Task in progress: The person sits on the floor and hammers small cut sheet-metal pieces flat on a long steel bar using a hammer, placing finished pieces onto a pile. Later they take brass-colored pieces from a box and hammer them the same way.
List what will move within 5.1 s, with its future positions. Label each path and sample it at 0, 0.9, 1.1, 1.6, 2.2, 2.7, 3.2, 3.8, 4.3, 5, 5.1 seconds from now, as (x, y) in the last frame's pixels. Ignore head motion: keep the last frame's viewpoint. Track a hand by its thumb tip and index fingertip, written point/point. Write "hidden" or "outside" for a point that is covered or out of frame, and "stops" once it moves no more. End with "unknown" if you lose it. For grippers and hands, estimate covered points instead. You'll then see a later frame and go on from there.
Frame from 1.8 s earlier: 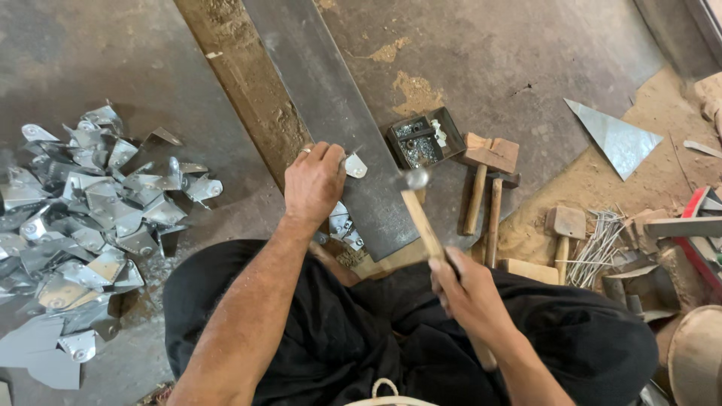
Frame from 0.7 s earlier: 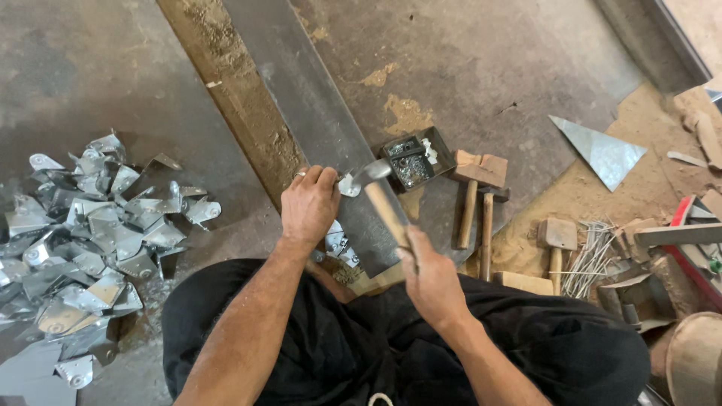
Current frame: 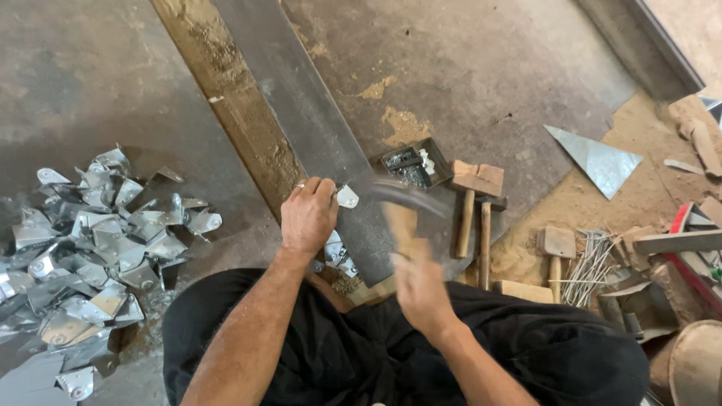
long-handled steel hammer: (406, 242) (427, 328) (427, 328) (427, 328) (427, 328) (435, 327) (441, 267) (414, 260) (422, 248) (501, 241) (557, 273)
sheet-metal corner bracket: (343, 197) (206, 220) stops
sheet-metal corner bracket: hidden (333, 236) (312, 216) (344, 190) (338, 176) (355, 210) (363, 208) (358, 208) (359, 205) stops
left hand: (335, 197)/(330, 194) (323, 257)/(322, 245) (309, 212)/(311, 204) (334, 198)/(330, 155) (333, 181)/(323, 180) (350, 208)/(341, 203) (354, 207)/(346, 201) (353, 208)/(345, 202) (350, 203)/(343, 198) stops
right hand: (396, 263)/(400, 251) (488, 310)/(481, 302) (454, 290)/(453, 295) (429, 257)/(428, 266) (360, 218)/(368, 211) (430, 357)/(454, 341) (449, 297)/(451, 279) (426, 289)/(431, 274) (430, 280)/(436, 263) (490, 289)/(486, 270) (489, 293)/(484, 276)

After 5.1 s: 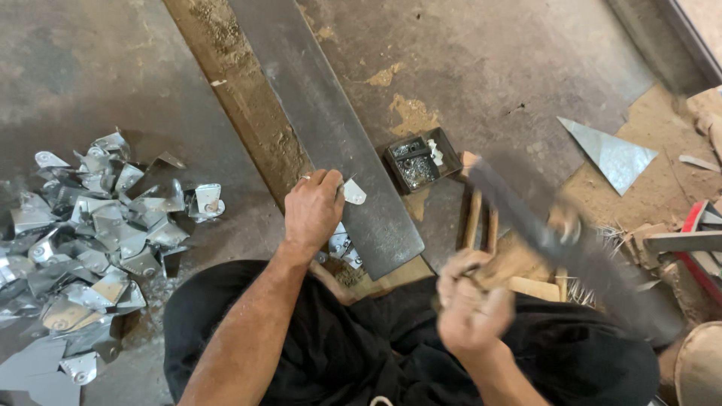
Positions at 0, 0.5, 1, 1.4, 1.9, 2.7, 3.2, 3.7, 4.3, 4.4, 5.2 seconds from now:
long-handled steel hammer: (513, 259) (425, 306) (425, 306) (425, 306) (425, 306) (413, 251) (392, 249) (455, 249) (427, 297) stops
sheet-metal corner bracket: (350, 192) (345, 189) (340, 194) (331, 164) (339, 185) (344, 197) (343, 197) (344, 196) (242, 221) (225, 225) (225, 225)
sheet-metal corner bracket: hidden hidden hidden hidden hidden hidden hidden hidden (304, 201) (311, 196) (325, 172)
left hand: (343, 191)/(336, 185) (334, 185)/(347, 173) (333, 184)/(329, 180) (318, 161)/(311, 157) (328, 184)/(322, 178) (337, 196)/(330, 192) (334, 197)/(329, 192) (336, 195)/(330, 191) (270, 195)/(273, 171) (296, 200)/(296, 175) (319, 165)/(311, 159)
right hand: (455, 275)/(452, 260) (451, 296)/(444, 289) (393, 247)/(389, 239) (348, 199)/(357, 195) (394, 220)/(399, 225) (411, 272)/(415, 254) (396, 268)/(404, 252) (441, 274)/(443, 258) (453, 277)/(444, 267) (459, 271)/(451, 257) (409, 230)/(404, 226)

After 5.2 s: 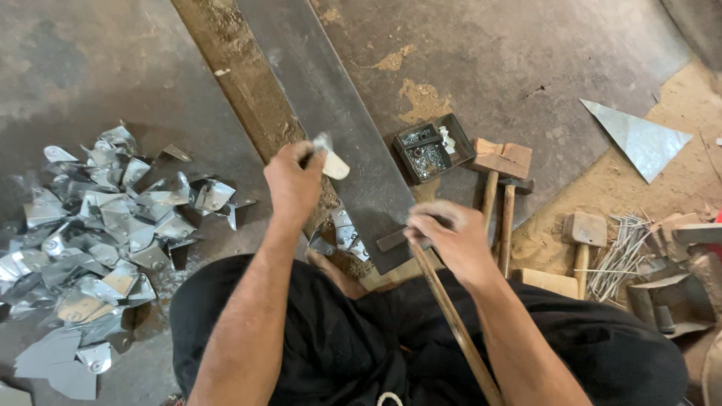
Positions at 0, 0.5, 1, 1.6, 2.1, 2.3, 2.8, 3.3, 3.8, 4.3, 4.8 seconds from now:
long-handled steel hammer: (437, 290) (437, 290) (439, 284) (401, 230) (404, 231) (437, 227) (426, 279) (443, 311) (443, 311) (443, 311) (427, 263)
sheet-metal corner bracket: (328, 159) (326, 154) (346, 182) (347, 183) (347, 185) (349, 185) (334, 175) (347, 198) (326, 151) (341, 177) (349, 185)
left hand: (322, 152)/(314, 146) (319, 163)/(316, 163) (339, 179)/(331, 176) (340, 179)/(332, 179) (339, 180)/(330, 180) (340, 180)/(330, 182) (320, 171)/(325, 162) (347, 200)/(340, 178) (316, 147)/(307, 148) (335, 176)/(327, 172) (343, 180)/(332, 179)
right hand: (416, 219)/(411, 214) (363, 185)/(365, 185) (435, 314)/(453, 308) (411, 260)/(419, 241) (409, 263)/(412, 253) (436, 268)/(437, 262) (430, 298)/(435, 315) (436, 253)/(432, 250) (340, 187)/(360, 187) (415, 266)/(441, 251) (430, 285)/(432, 285)

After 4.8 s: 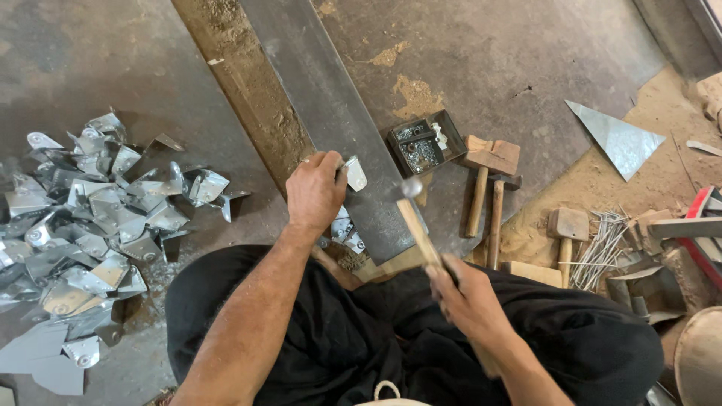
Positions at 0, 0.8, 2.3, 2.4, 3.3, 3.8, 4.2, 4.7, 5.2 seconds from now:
long-handled steel hammer: (429, 249) (403, 219) (422, 273) (422, 273) (422, 273) (422, 273) (420, 248) (400, 214) (412, 216)
sheet-metal corner bracket: (352, 174) (350, 170) hidden (228, 205) stops
sheet-metal corner bracket: hidden hidden (303, 181) (326, 154) (321, 126) (338, 160) (344, 166) stops
left hand: (348, 168)/(337, 168) (344, 169)/(337, 167) (299, 182)/(294, 168) (319, 157)/(311, 144) (315, 130)/(307, 134) (331, 160)/(324, 156) stops
right hand: (432, 270)/(433, 271) (407, 244)/(415, 236) (435, 310)/(426, 301) (421, 263)/(420, 267) (342, 170)/(348, 163) (408, 265)/(428, 248) (420, 265)/(422, 273) (403, 235)/(406, 222) (412, 230)/(418, 217)

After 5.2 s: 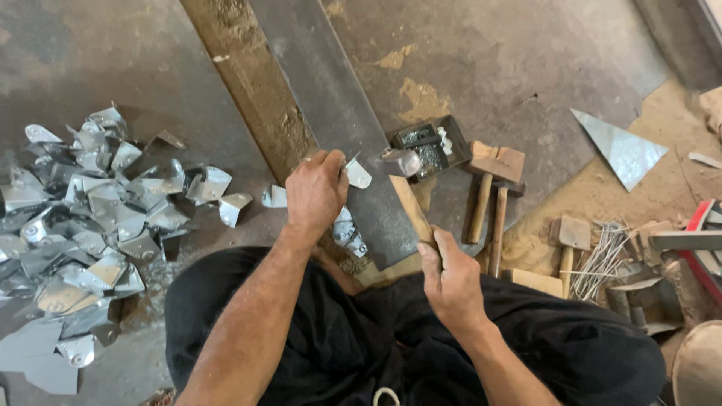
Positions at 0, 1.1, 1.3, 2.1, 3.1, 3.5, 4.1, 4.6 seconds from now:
long-handled steel hammer: (422, 226) (430, 280) (435, 284) (435, 284) (435, 273) (417, 230) (506, 240) (417, 278)
sheet-metal corner bracket: (354, 174) (345, 168) (360, 196) (340, 141) (355, 173) (355, 174) (354, 175) (275, 190)
left hand: (346, 170)/(340, 163) (341, 157)/(348, 154) (360, 173)/(377, 153) (329, 135)/(320, 135) (349, 169)/(340, 165) (348, 167)/(341, 162) (350, 168)/(343, 162) (279, 190)/(274, 182)
right hand: (424, 243)/(430, 229) (452, 286)/(450, 282) (465, 269)/(456, 255) (361, 180)/(367, 179) (432, 299)/(435, 294) (418, 251)/(427, 225) (465, 262)/(463, 249) (442, 257)/(446, 261)

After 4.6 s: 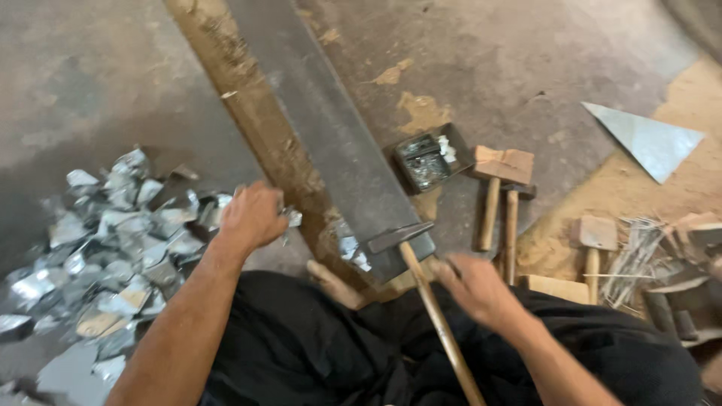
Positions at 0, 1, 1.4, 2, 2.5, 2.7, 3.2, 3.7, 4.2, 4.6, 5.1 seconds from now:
long-handled steel hammer: (426, 293) (426, 293) (426, 293) (426, 293) (426, 293) (426, 293) (426, 293) (425, 272) (401, 240) (521, 271) (438, 304)
sheet-metal corner bracket: (282, 211) (226, 205) stops
sheet-metal corner bracket: hidden hidden hidden (296, 190) (339, 187) (336, 183) (339, 190) (343, 198) (342, 198) (343, 197) (331, 181)
left hand: (278, 211)/(273, 205) (335, 231)/(339, 212) (340, 233)/(336, 212) (301, 193)/(297, 190) (336, 199)/(320, 176) (329, 169)/(322, 164) (337, 185)/(327, 182) (341, 191)/(330, 192) (337, 193)/(326, 191) (338, 191)/(328, 190) (329, 191)/(337, 186)
right hand: (437, 267)/(444, 270) (419, 167)/(411, 164) (443, 138)/(441, 135) (446, 173)/(438, 173) (393, 199)/(396, 194) (367, 205)/(368, 201) (403, 235)/(414, 229) (426, 301)/(422, 305) (406, 274)/(416, 269) (469, 287)/(469, 273) (453, 313)/(453, 312)

